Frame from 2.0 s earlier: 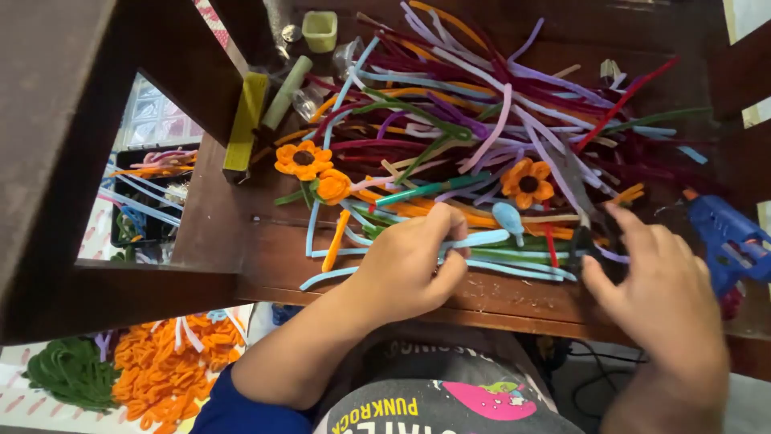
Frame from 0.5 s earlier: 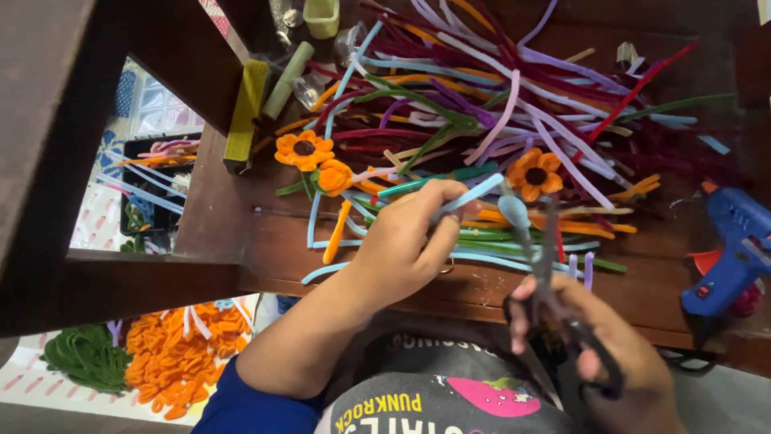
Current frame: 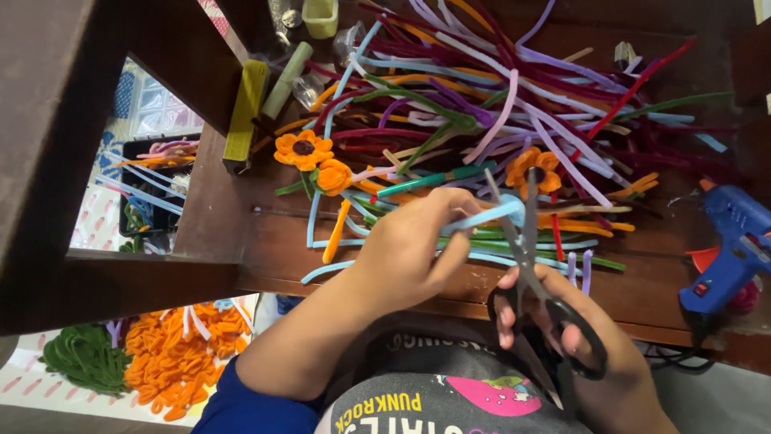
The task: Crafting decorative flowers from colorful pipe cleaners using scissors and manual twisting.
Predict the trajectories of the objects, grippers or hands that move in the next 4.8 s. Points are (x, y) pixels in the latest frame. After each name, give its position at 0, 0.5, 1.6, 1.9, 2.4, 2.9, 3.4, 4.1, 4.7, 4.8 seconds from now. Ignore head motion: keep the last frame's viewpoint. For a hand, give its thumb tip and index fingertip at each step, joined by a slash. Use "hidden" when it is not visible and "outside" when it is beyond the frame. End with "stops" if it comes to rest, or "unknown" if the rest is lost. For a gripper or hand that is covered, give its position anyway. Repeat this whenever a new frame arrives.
black-handled scissors: (530, 277) (546, 271) (552, 273) (607, 229) (602, 183) stops
light blue pipe cleaner: (479, 218) (517, 248) (518, 244) (491, 209) (481, 213) (528, 256) (551, 259) (533, 270) (534, 268) (526, 274)
light blue pipe cleaner piece: hidden hidden hidden (365, 200) (419, 196) stops
left hand: (464, 230)/(475, 209) (471, 241)/(509, 236) (474, 233)/(510, 235) (453, 206)/(491, 191) (475, 220)/(486, 205) (505, 260)/(512, 253) (472, 261)/(483, 255) (465, 247)/(481, 244) (475, 248)/(491, 248) (485, 251)/(498, 247)
right hand: (572, 333)/(501, 288) (638, 345)/(512, 293) (621, 340)/(511, 290) (593, 291)/(575, 223) (613, 215)/(631, 185) (541, 255)/(550, 254) (641, 251)/(632, 252) (601, 256)/(596, 249) (601, 259)/(597, 242) (579, 265)/(574, 241)

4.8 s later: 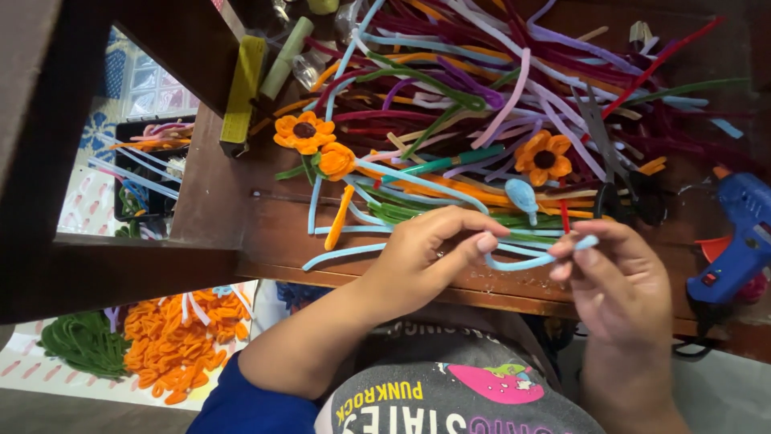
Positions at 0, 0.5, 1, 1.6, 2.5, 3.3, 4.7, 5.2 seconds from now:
light blue pipe cleaner: (530, 263) (518, 260) (518, 258) (508, 257) (511, 239) (520, 229) (561, 245) (561, 250)
left hand: (489, 240)/(503, 235) (517, 259)/(531, 246) (506, 237)/(512, 235) (494, 228)/(502, 221) (500, 227)/(508, 198) (507, 253)/(515, 233) (509, 259)/(507, 264) (514, 268)/(508, 270)
right hand: (584, 254)/(580, 230) (534, 264)/(554, 247) (532, 268)/(520, 263) (522, 269)/(510, 265) (519, 264)/(509, 252) (516, 264)/(509, 252) (568, 260)/(557, 247) (579, 260)/(559, 255)

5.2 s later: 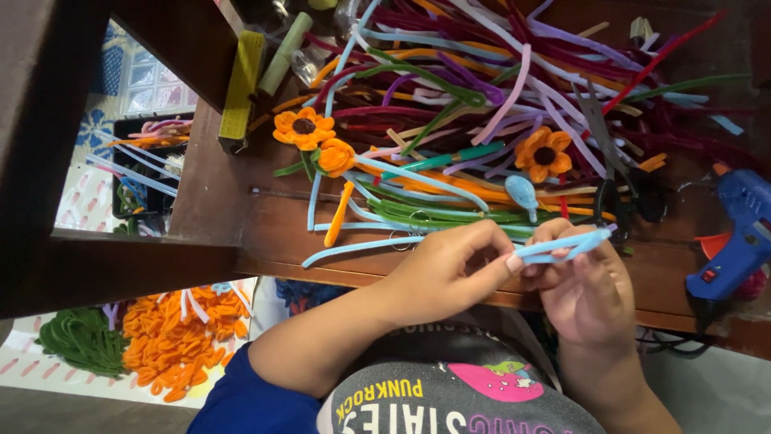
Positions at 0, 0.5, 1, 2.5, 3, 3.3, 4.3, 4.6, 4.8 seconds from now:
light blue pipe cleaner: (561, 247) (523, 260) (520, 260) (526, 277) (525, 270) (523, 266) (517, 266) (515, 259) (497, 246)
left hand: (515, 264)/(509, 266) (517, 253)/(531, 236) (518, 248)/(520, 240) (518, 256)/(521, 254) (514, 266)/(525, 260) (510, 258)/(518, 257) (498, 263)/(504, 259) (490, 262)/(505, 247) (480, 248)/(487, 237)
right hand: (580, 257)/(560, 252) (539, 262)/(532, 261) (527, 254)/(525, 254) (526, 280)/(514, 287) (525, 274)/(519, 292) (526, 276)/(517, 280) (523, 282)/(515, 274) (518, 270)/(522, 262) (503, 259)/(508, 255)

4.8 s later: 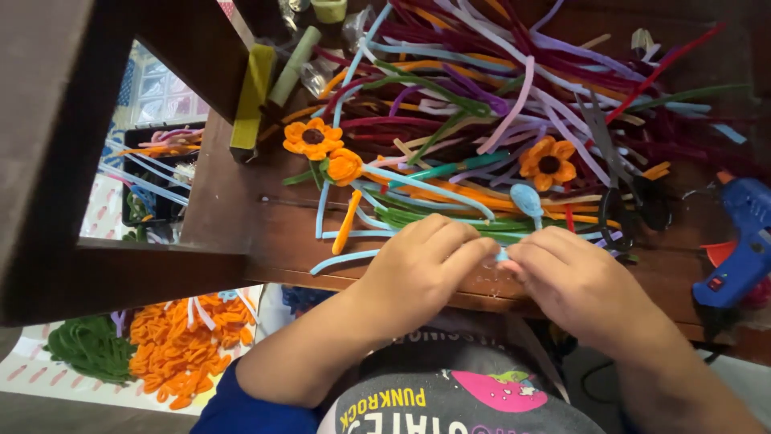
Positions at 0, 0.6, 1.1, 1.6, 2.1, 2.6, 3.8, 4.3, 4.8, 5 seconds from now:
light blue pipe cleaner: (501, 254) (436, 188) (438, 182) (465, 193) (510, 225) (503, 225) (507, 230) (515, 241) (514, 248) (515, 248)
light blue pipe cleaner piece: (431, 188) (397, 170) (502, 206) (515, 211) (498, 211) (499, 220) (517, 233) (557, 225) (545, 234) (545, 234)
left hand: (484, 257)/(491, 246) (424, 198)/(434, 185) (422, 195)/(436, 185) (449, 205)/(461, 192) (491, 238)/(496, 227) (493, 230)/(503, 223) (502, 243)/(481, 254) (508, 248)/(509, 238) (519, 261)/(530, 244) (516, 259)/(528, 250)
right hand: (507, 267)/(512, 264) (438, 189)/(435, 185) (539, 225)/(535, 211) (541, 233)/(540, 223) (525, 236)/(526, 214) (527, 251)/(532, 224) (518, 239)/(507, 217) (611, 199)/(592, 200) (581, 207)/(564, 208) (581, 209)/(566, 209)

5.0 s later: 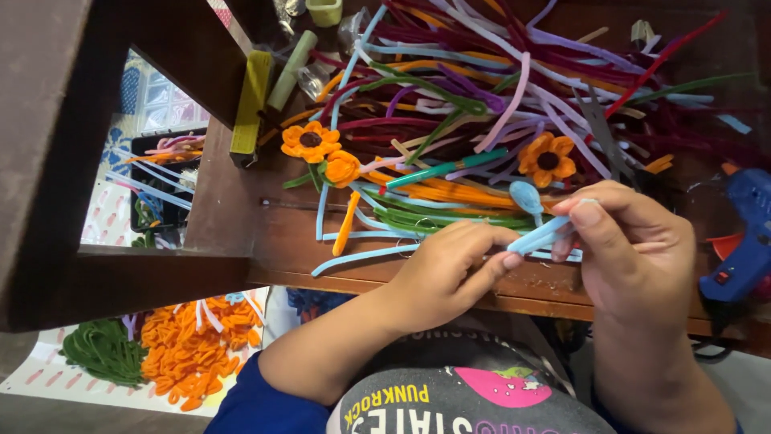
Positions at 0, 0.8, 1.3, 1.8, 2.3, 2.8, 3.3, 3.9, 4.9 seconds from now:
light blue pipe cleaner piece: (541, 235) (550, 238) (550, 219) (558, 246) (547, 246) (546, 275) (593, 288) (575, 242) (573, 242)
left hand: (514, 260)/(526, 250) (513, 260)/(515, 252) (503, 254)/(514, 269) (512, 257)/(514, 284) (522, 277)/(518, 276) (526, 281)/(520, 280) (526, 280)/(526, 280) (512, 259)/(520, 253) (518, 256)/(526, 242)
right hand: (579, 208)/(563, 208) (594, 209)/(577, 212) (577, 237)/(581, 198) (533, 271)/(523, 255) (546, 268)/(553, 257) (555, 266)/(567, 295) (556, 284)/(554, 279) (541, 247)/(538, 245) (532, 260)/(538, 253)

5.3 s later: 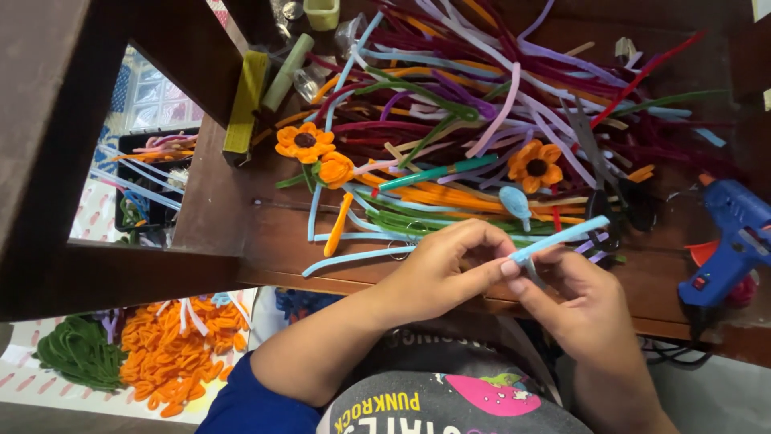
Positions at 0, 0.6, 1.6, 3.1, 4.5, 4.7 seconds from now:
light blue pipe cleaner piece: (557, 240) (543, 227) (512, 239) (545, 246) (571, 259) (572, 252)
left hand: (512, 267)/(515, 260) (514, 269)/(513, 259) (506, 284)/(502, 275) (506, 267)/(507, 258) (514, 255)/(514, 249) (517, 255)/(514, 252)
right hand: (515, 280)/(517, 266) (516, 277)/(524, 264) (516, 286)/(507, 285) (523, 279)/(522, 263) (515, 267)/(502, 267) (515, 263)/(494, 280)

